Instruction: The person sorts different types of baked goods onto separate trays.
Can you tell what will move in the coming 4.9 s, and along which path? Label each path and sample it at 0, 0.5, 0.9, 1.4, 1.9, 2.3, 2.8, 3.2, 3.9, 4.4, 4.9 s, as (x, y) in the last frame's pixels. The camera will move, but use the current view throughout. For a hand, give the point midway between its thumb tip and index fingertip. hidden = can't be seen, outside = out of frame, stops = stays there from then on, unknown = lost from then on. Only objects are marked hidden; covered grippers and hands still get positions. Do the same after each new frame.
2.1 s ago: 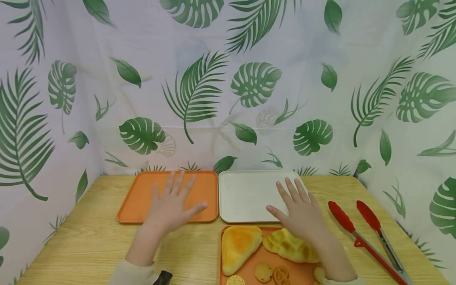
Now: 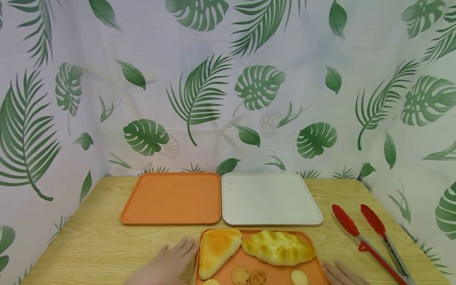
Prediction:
orange serving tray: (261, 263) (235, 262) (225, 259) stops
red-tipped metal tongs: (375, 243) (375, 243) (375, 243) (375, 243) (375, 243) (375, 243) (376, 243) (376, 243) (379, 238) (359, 226) (325, 229)
left hand: (209, 255) (187, 252) (178, 251) stops
right hand: (320, 278) (296, 269) (288, 265) (300, 244) (348, 215) (365, 224) (371, 237) (373, 241) (375, 237) (358, 219) (329, 222)

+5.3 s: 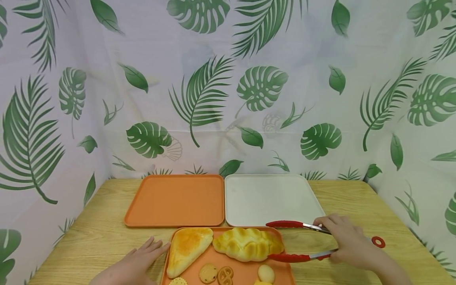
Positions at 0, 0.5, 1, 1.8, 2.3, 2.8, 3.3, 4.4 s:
red-tipped metal tongs: (315, 241) (306, 244) (307, 241) (309, 216) (286, 190) (254, 182) (234, 187) (232, 187)
ridged croissant bread: (247, 245) (247, 244) (247, 242) (249, 209) (229, 183) (206, 178) (193, 187) (190, 191)
right hand: (320, 234) (311, 236) (312, 235) (314, 213) (292, 189) (264, 181) (246, 184) (244, 184)

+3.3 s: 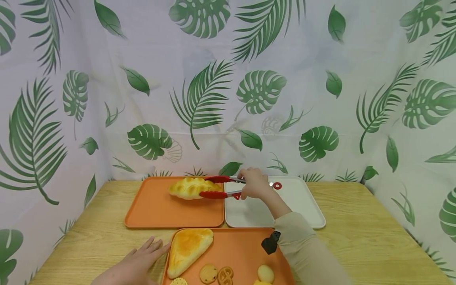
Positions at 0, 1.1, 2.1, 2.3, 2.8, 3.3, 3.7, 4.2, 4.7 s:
red-tipped metal tongs: (234, 188) (232, 188) (249, 218) (246, 224) (243, 229) (243, 228) (251, 224) (257, 207) (233, 192)
triangular pastry: (188, 249) (188, 249) (188, 249) (188, 249) (188, 249) (189, 250) (198, 244) (200, 219) (181, 202)
right hand: (245, 185) (243, 185) (258, 211) (256, 216) (252, 221) (253, 222) (262, 217) (265, 202) (245, 190)

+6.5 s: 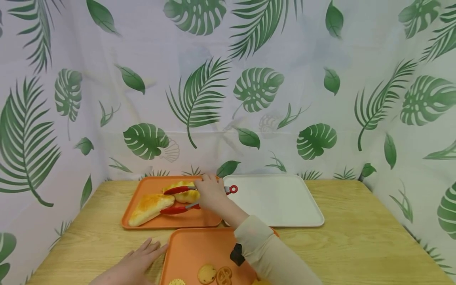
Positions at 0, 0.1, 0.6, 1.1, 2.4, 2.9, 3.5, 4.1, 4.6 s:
red-tipped metal tongs: (195, 197) (196, 198) (207, 193) (234, 195) (308, 247) (315, 267) (315, 274) stops
right hand: (207, 188) (209, 189) (220, 189) (246, 192) (314, 240) (315, 259) (312, 265) (312, 265) (316, 261)

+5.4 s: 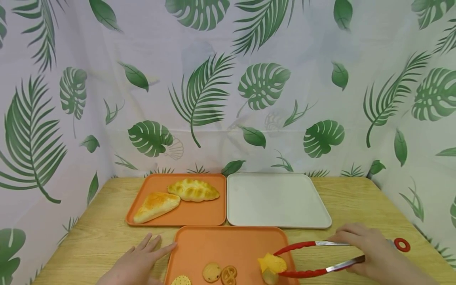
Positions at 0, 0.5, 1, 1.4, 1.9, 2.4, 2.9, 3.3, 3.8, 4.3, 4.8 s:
red-tipped metal tongs: (329, 256) (336, 222) (338, 210) (341, 209) (333, 199) (327, 194) (330, 195) (334, 192) (329, 185) (301, 193) (279, 210)
fish-shaped cookie: (272, 264) (280, 219) (288, 201) (291, 198) (289, 185) (290, 179) (296, 180) stops
right hand: (333, 245) (339, 218) (340, 208) (344, 207) (337, 198) (329, 194) (333, 195) (336, 192) (331, 184) (307, 190) (288, 207)

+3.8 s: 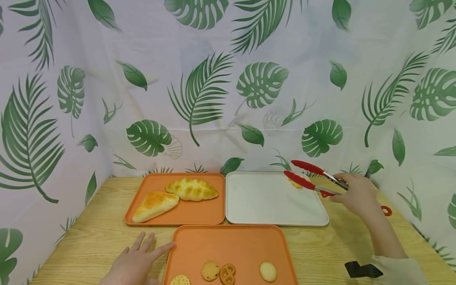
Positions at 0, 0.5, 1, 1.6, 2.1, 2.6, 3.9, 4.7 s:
red-tipped metal tongs: (328, 184) (299, 192) (278, 209) (267, 242) (265, 250) (265, 250) (317, 205) (342, 205)
pretzel-shaped cookie: (227, 274) (227, 274) (227, 274) (227, 274) (227, 274) (228, 275) (273, 206) (301, 199)
right hand: (329, 184) (306, 190) (286, 206) (274, 235) (274, 240) (274, 240) (321, 201) (343, 203)

